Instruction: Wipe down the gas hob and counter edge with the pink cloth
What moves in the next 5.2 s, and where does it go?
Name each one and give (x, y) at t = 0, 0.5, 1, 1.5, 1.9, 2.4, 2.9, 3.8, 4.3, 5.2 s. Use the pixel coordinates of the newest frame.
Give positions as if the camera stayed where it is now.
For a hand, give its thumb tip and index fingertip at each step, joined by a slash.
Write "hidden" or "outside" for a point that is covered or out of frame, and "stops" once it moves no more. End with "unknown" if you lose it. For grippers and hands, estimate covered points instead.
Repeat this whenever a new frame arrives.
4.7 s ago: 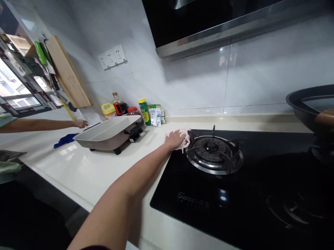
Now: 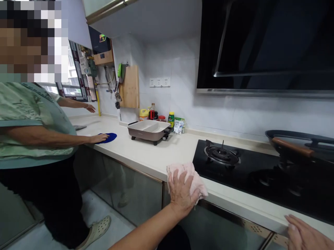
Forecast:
pink cloth: (186, 181) (229, 198) (232, 190) (222, 195) (199, 186) (200, 160) (224, 175) (215, 180) (242, 176) (275, 205)
left hand: (197, 190)/(194, 177) (243, 225)/(244, 201) unknown

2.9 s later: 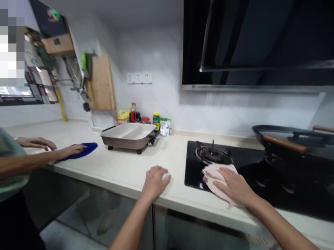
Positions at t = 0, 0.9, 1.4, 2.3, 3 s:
pink cloth: (220, 181) (214, 193) (239, 180) (278, 211) (222, 199)
right hand: (215, 180)/(215, 172) (209, 199)/(205, 192) (227, 176)/(226, 168) (278, 213)/(271, 202) (214, 201)/(215, 192)

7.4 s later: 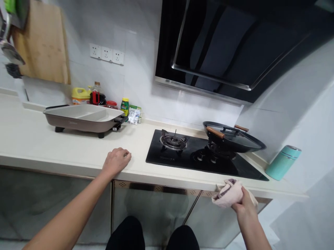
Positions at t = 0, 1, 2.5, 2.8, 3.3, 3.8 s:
pink cloth: (230, 194) (214, 183) (157, 180) (165, 180) (116, 175) (60, 169)
left hand: (129, 154)/(128, 156) (129, 154)/(129, 156) (172, 188)/(175, 172) (178, 185)/(181, 175) (129, 190)/(134, 171) (66, 181)/(79, 162)
right hand: (237, 186)/(236, 185) (223, 193)/(215, 175) (206, 172)/(204, 173) (207, 173)/(206, 179) stops

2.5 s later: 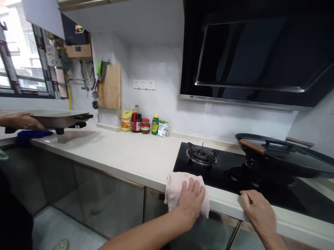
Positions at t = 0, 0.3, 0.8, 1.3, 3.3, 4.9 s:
pink cloth: (185, 192) (193, 194) (149, 180) (114, 169) (123, 170) (132, 167)
left hand: (202, 205)/(204, 187) (208, 202)/(212, 192) (159, 196)/(163, 179) (116, 179)/(124, 165) (127, 184)/(133, 167) (143, 160)/(137, 153)
right hand: (245, 193)/(242, 194) (246, 195)/(246, 202) (249, 195)/(249, 206) (247, 194)/(248, 205) unknown

